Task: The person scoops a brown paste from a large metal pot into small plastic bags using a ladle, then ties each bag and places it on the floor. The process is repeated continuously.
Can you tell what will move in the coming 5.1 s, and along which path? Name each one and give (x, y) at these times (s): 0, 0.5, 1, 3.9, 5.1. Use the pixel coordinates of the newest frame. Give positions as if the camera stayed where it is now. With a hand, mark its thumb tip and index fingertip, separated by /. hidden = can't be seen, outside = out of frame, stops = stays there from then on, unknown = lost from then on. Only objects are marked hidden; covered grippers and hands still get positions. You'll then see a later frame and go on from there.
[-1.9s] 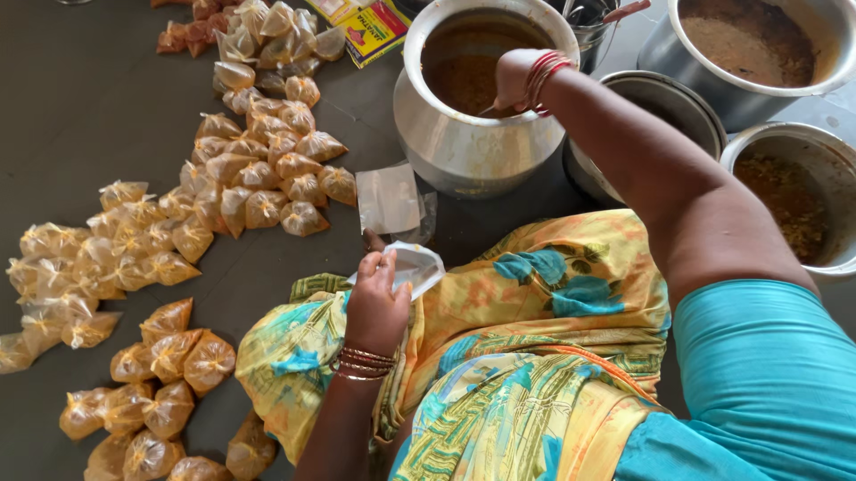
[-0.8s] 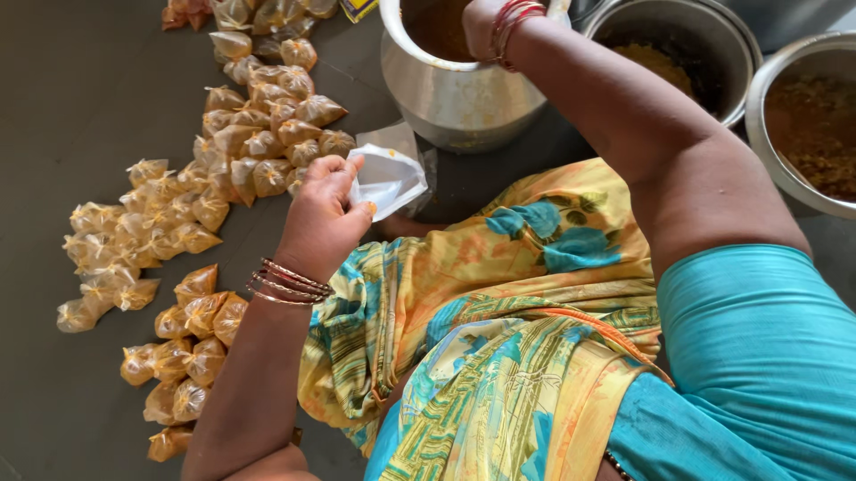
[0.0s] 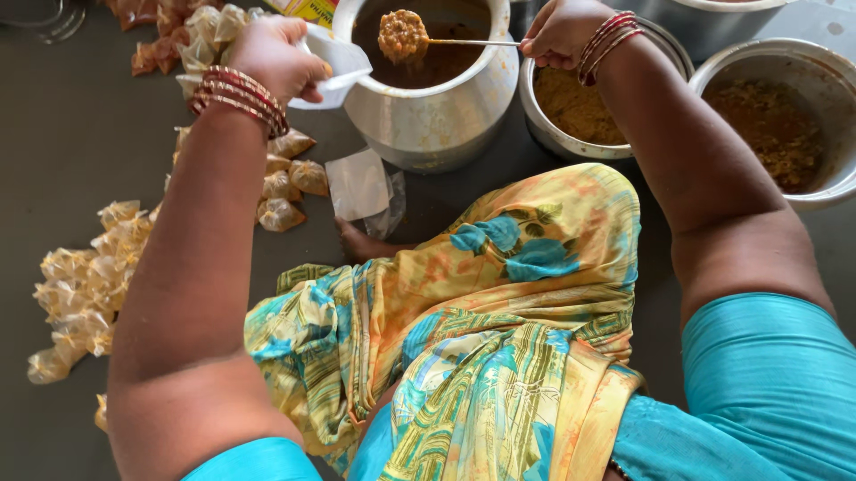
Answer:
metal ladle with red handle: (464, 41) (480, 39) (474, 37) hidden (446, 79)
small clear plastic bag: (334, 67) (350, 31) (363, 32) outside (310, 162)
left hand: (325, 70)/(319, 37) (340, 32)/(334, 19) (344, 32)/(345, 38) outside (292, 162)/(267, 117)
right hand: (523, 50)/(529, 51) (542, 49)/(543, 54) (541, 52)/(541, 55) outside (331, 128)/(333, 144)

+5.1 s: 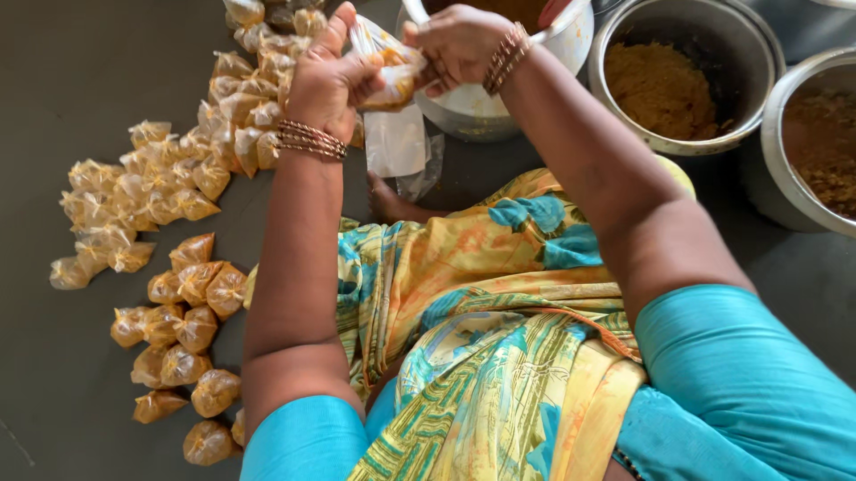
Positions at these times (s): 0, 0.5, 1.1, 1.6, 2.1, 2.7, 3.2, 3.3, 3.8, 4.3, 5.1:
small clear plastic bag: (385, 67) (410, 150) (414, 164) (422, 155) (422, 157) (434, 161) (428, 187) (425, 186) (412, 175) (409, 158) (395, 164)
left hand: (372, 58)/(354, 5) (409, 156)/(400, 112) (392, 165)/(385, 134) (385, 148)/(387, 136) (386, 148)/(388, 138) (407, 166)/(413, 157) (403, 178)/(411, 168) (401, 180)/(406, 182) (394, 181)/(381, 177) (357, 123)/(361, 138) (353, 132)/(354, 140)
right hand: (413, 35)/(408, 55) (429, 162)/(426, 156) (443, 150)/(442, 144) (454, 145)/(453, 141) (451, 141)/(445, 132) (465, 140)/(457, 137) (443, 171)/(444, 165) (440, 170)/(443, 169) (448, 165)/(448, 162) (432, 117)/(435, 115) (409, 136)/(415, 133)

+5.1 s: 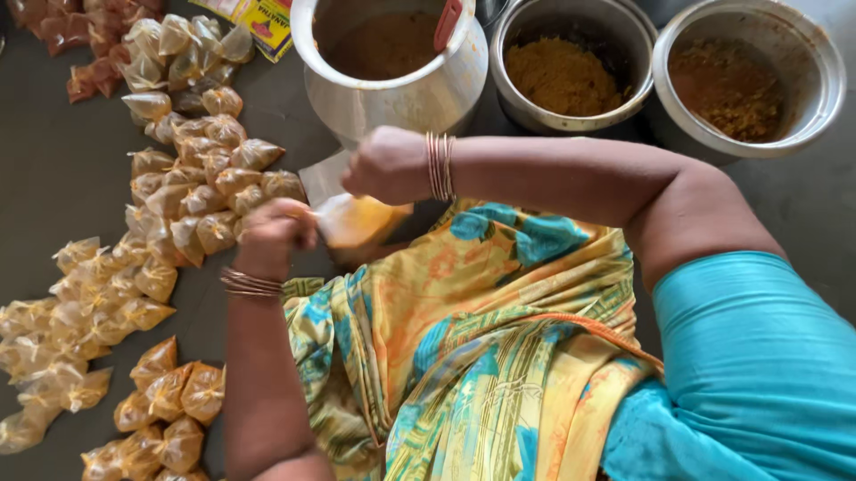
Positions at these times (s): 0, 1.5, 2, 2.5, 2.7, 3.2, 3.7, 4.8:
small clear plastic bag: (357, 219) (380, 206) (306, 153) (359, 198) (377, 219) (388, 223) (383, 222) (392, 223)
left hand: (303, 200)/(307, 208) (359, 195)/(358, 206) (302, 206)/(307, 212) (338, 203)/(338, 213) (346, 205)/(350, 209) (388, 225)/(383, 210) (388, 222)/(384, 209) (374, 223)/(377, 207)
right hand: (363, 189)/(368, 184) (392, 191)/(396, 188) (363, 190)/(366, 184) (384, 188)/(375, 184) (387, 198)/(381, 193) (393, 211)/(387, 208) (391, 213)/(389, 209) (393, 220)/(389, 210)

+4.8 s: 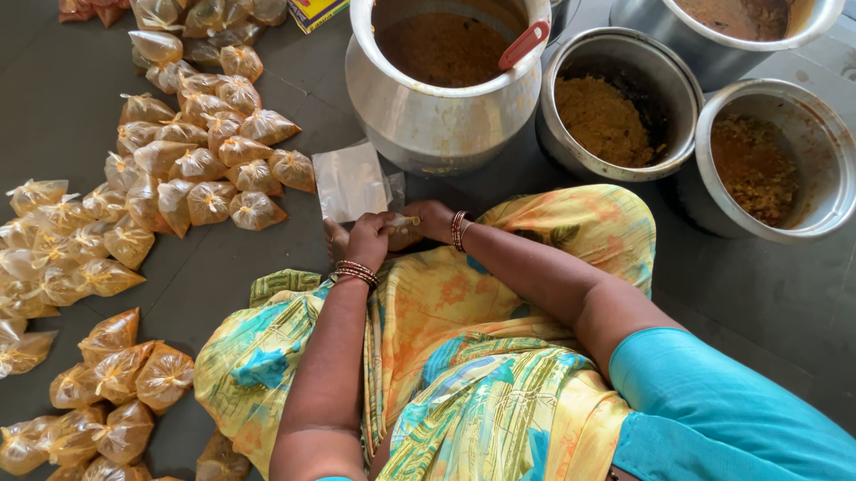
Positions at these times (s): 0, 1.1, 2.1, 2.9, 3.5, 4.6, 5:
small clear plastic bag: (403, 231) (403, 198) (407, 197) (407, 196) (409, 208) (406, 216) (407, 215)
left hand: (386, 228)/(392, 212) (374, 194)/(373, 192) (381, 196)/(386, 195) (375, 187)/(375, 196) (396, 186)/(400, 187) (391, 186)/(396, 194) (397, 195)/(399, 190)
right hand: (404, 229)/(401, 217) (429, 189)/(423, 182) (416, 197)/(404, 168) (427, 179)/(429, 177) (413, 196)/(408, 186) (406, 188)/(405, 181) (406, 188)/(405, 183)

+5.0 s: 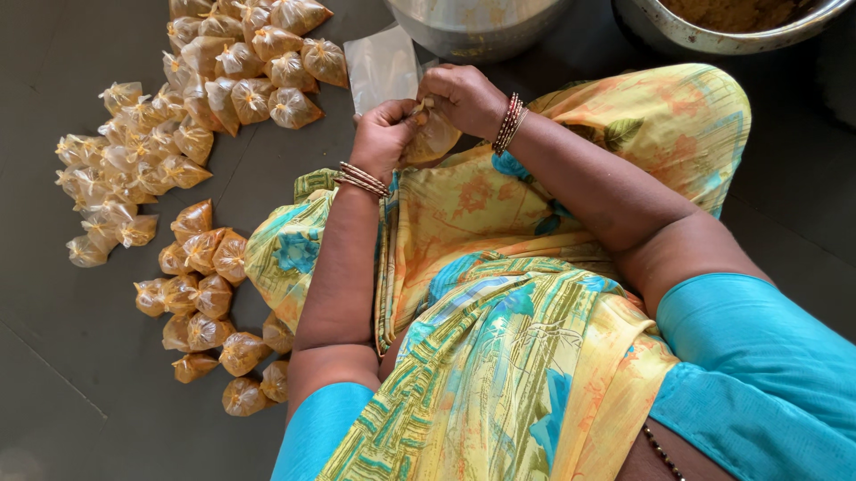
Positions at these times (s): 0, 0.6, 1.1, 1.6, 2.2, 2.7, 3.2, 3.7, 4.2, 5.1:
small clear plastic bag: (431, 136) (449, 141) (431, 127) (429, 140) (433, 127) (429, 111) (438, 142) (425, 164) stops
left hand: (420, 114)/(422, 108) (425, 131)/(430, 109) (417, 116)/(425, 116) (425, 118)/(429, 115) (417, 106)/(414, 108) (423, 89)/(423, 105) (424, 120)/(426, 123) (411, 148)/(405, 143) stops
right hand: (427, 105)/(423, 98) (437, 116)/(432, 118) (440, 106)/(436, 98) (435, 118)/(439, 112) (441, 126)/(454, 121) (444, 117)/(452, 114) (431, 119)/(434, 114) (421, 140)/(419, 131) (417, 144)/(411, 139) (417, 148)/(414, 143)

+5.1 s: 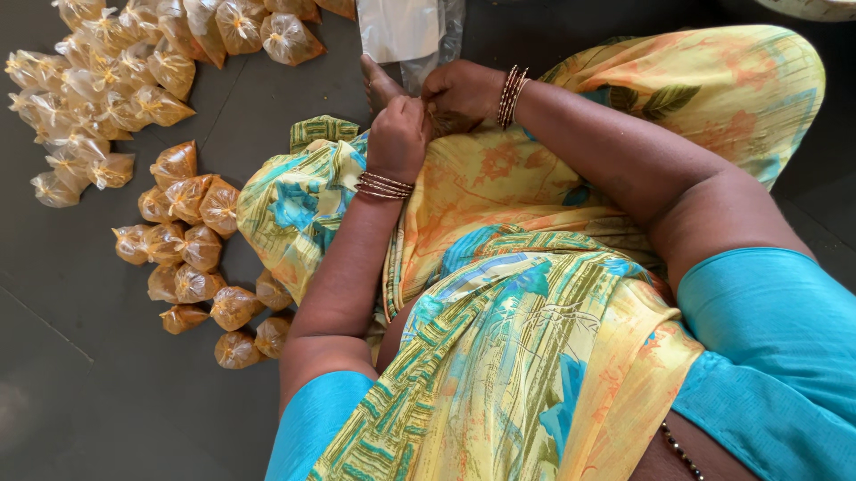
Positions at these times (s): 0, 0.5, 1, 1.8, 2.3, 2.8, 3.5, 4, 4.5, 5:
small clear plastic bag: (441, 122) (419, 125) (411, 152) (422, 150) (423, 147) (425, 159) (466, 100) (463, 95) (460, 92) (292, 77)
left hand: (422, 114)/(419, 106) (416, 118)/(416, 121) (412, 146)/(419, 146) (423, 155)/(417, 149) (419, 149)/(412, 143) (421, 160)/(414, 153) (455, 104)/(450, 97) (462, 102)/(455, 97) (461, 92)/(456, 89) (289, 91)/(285, 88)
right hand: (430, 110)/(427, 104) (433, 124)/(433, 116) (418, 161)/(423, 145) (428, 162)/(432, 148) (428, 160)/(434, 148) (435, 163)/(437, 153) (465, 99)/(469, 90) (462, 94)/(472, 89) (464, 85)/(469, 79) (534, 21)/(533, 19)

